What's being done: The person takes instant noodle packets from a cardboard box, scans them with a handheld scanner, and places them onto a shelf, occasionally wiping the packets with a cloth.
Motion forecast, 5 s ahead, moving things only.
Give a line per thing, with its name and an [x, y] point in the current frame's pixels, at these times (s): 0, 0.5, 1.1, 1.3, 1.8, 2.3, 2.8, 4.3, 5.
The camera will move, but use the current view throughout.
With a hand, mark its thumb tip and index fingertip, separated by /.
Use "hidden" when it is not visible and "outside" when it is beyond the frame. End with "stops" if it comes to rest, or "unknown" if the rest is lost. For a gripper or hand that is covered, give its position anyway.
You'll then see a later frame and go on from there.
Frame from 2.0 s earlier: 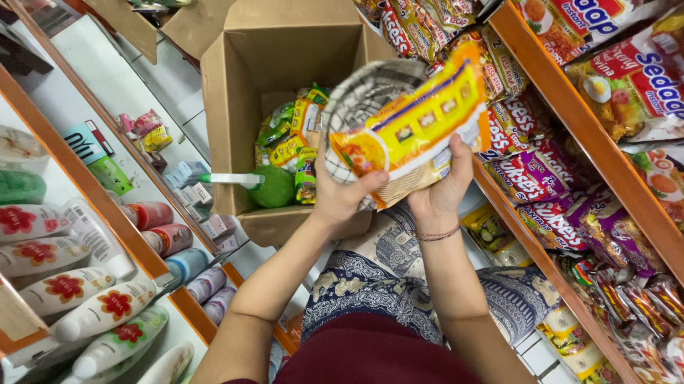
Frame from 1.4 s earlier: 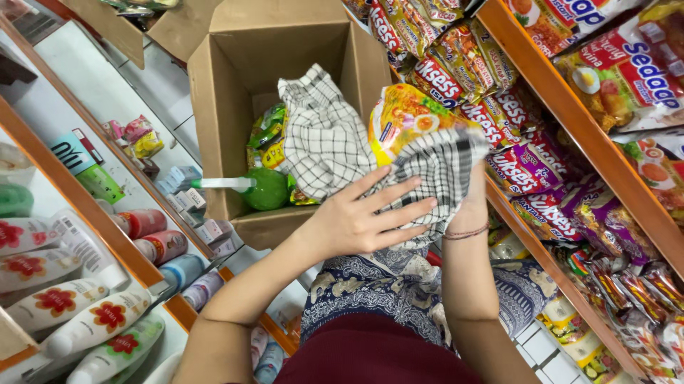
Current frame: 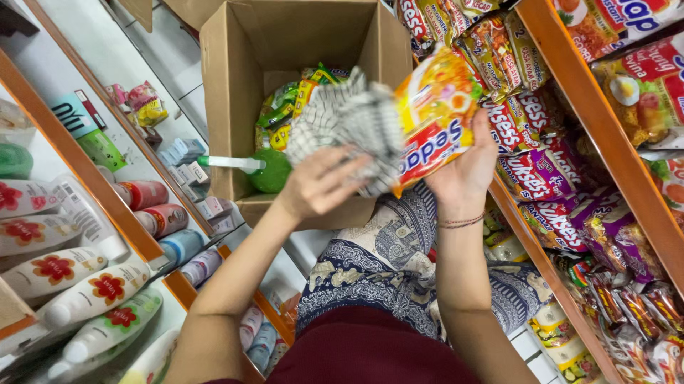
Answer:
yellow Mie Sedaap noodle packet: [436, 115] [438, 112] [388, 132] [398, 144] [412, 155] [425, 151] [425, 151] [443, 147] [425, 156]
white checkered cloth: [347, 130] [288, 108] [279, 115] stops
black handheld barcode scanner: hidden [354, 115] [354, 115] [354, 115] [354, 115] [354, 115] [341, 111] [356, 127] [349, 128]
left hand: [362, 180]/[370, 170] [319, 118]/[298, 91] [366, 154]/[364, 111] [352, 146]/[375, 128] [367, 117]/[371, 111] [350, 112]/[349, 111] [341, 135]/[323, 103] [356, 171]/[334, 119] [388, 138]/[395, 117]
right hand: [484, 107]/[453, 87] [501, 114]/[473, 83] [437, 169]/[478, 113] [436, 156]/[429, 129] [427, 168]/[433, 144] [444, 165]/[450, 143] [443, 163]/[446, 144] [459, 163]/[468, 145] [433, 191]/[433, 174]

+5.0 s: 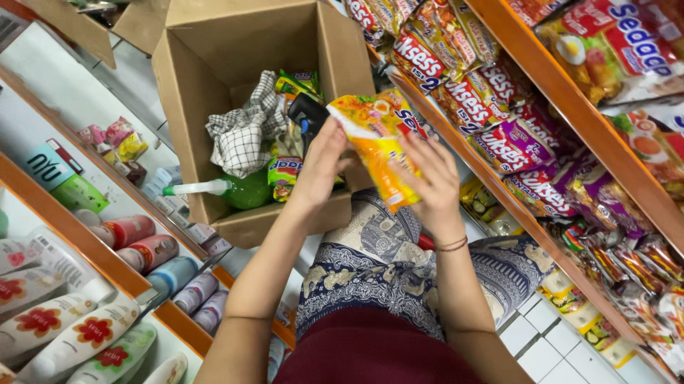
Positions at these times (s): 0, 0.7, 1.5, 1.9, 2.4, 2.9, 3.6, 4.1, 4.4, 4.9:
yellow Mie Sedaap noodle packet: [383, 144] [458, 137] [598, 157] [622, 138] outside outside outside outside outside outside
left hand: [341, 133]/[348, 111] [410, 143]/[399, 112] [519, 157]/[523, 127] [546, 154]/[561, 83] outside outside outside outside outside outside
right hand: [398, 177]/[392, 161] [506, 221]/[480, 169] [563, 213]/[590, 180] [575, 204]/[622, 159] outside outside outside outside outside outside

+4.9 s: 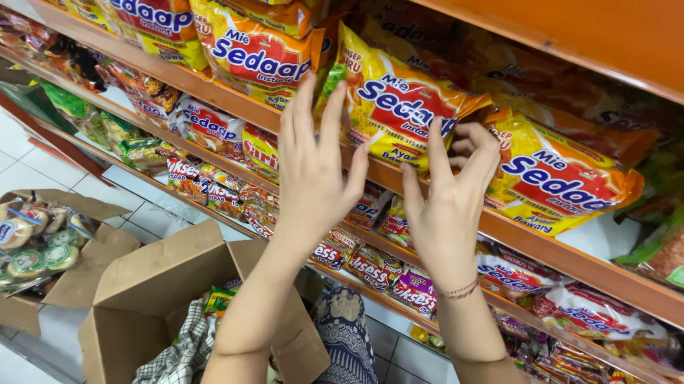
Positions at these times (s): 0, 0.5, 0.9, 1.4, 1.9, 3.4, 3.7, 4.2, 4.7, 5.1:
yellow Mie Sedaap noodle packet: hidden hidden hidden hidden hidden [205, 363] [238, 359] [330, 346] [432, 333] [500, 354]
left hand: [365, 144]/[341, 81] [423, 163]/[421, 106] [425, 173]/[413, 104] [403, 201]/[373, 151] [209, 316]/[196, 304] [167, 380]/[163, 380] [145, 373]/[181, 334] [281, 328]/[290, 322] [360, 332]/[366, 317] [454, 338]/[441, 350]
right hand: [410, 170]/[433, 123] [502, 202]/[572, 175] [490, 199]/[557, 167] [498, 213]/[577, 190] [268, 324]/[260, 300] [237, 335]/[224, 315] [274, 351]/[262, 324] [355, 375]/[357, 305] [468, 362]/[466, 319] outside/[529, 341]

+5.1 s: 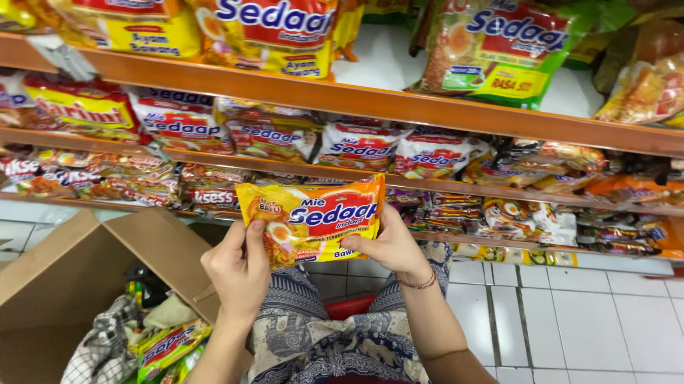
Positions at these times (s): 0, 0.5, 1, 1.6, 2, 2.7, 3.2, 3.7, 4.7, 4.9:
yellow Mie Sedaap noodle packet: [312, 221] [333, 168] outside outside outside hidden hidden hidden hidden hidden
green Mie Sedaap noodle packet: [171, 350] [171, 350] [171, 350] [171, 350] [171, 350] [171, 350] [190, 328] [135, 323] [230, 260] [286, 244]
left hand: [258, 221]/[257, 236] [306, 221]/[247, 145] [255, 57]/outside outside outside [89, 279]/[79, 275] [187, 319]/[163, 328] [168, 323]/[104, 302] [191, 269]/[198, 281] [242, 243]/[237, 243]
right hand: [345, 241]/[346, 205] [370, 207]/[374, 164] [355, 56]/outside outside outside [181, 234]/[166, 221] [144, 306]/[139, 301] [146, 316]/[116, 298] [260, 278]/[256, 237] [308, 269]/[310, 229]

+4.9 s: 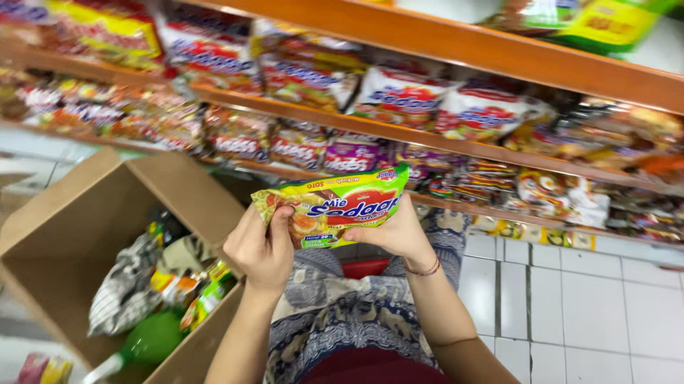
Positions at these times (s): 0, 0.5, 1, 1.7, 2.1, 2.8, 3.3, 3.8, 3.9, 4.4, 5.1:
green Mie Sedaap noodle packet: [331, 208] [491, 181] outside outside outside outside outside outside stops
yellow Mie Sedaap noodle packet: [174, 286] [174, 286] [174, 286] [174, 286] [174, 286] [174, 286] [174, 286] [174, 286] [174, 286] [174, 286] [184, 272]
left hand: [285, 202]/[278, 201] [483, 181]/[475, 167] outside outside outside [611, 12]/outside [570, 18]/outside [418, 146]/[425, 118] [366, 172]/[363, 149] [137, 289]/[117, 278] [207, 274]/[210, 277]
right hand: [347, 236]/[350, 195] [508, 214]/[511, 174] outside outside outside outside outside [558, 132]/[578, 116] [470, 159]/[479, 139] [214, 239]/[201, 233] [176, 264]/[164, 259]

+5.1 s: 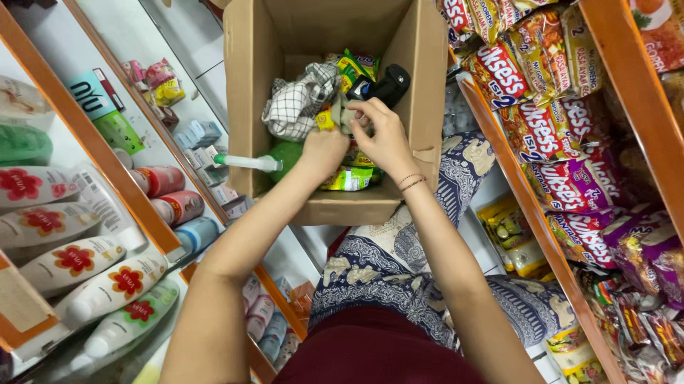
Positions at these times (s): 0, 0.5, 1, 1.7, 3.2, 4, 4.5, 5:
yellow Mie Sedaap noodle packet: [326, 123] [330, 115] [362, 118] [442, 148] outside outside outside outside
olive green cloth: [348, 113] [355, 115] hidden hidden outside hidden hidden hidden
left hand: [338, 142]/[336, 146] [322, 117]/[319, 115] [284, 111]/[301, 111] [400, 113]/[404, 104] unknown
right hand: [353, 121]/[350, 108] [360, 110]/[352, 98] [384, 125]/[398, 87] [521, 158]/[505, 158] unknown

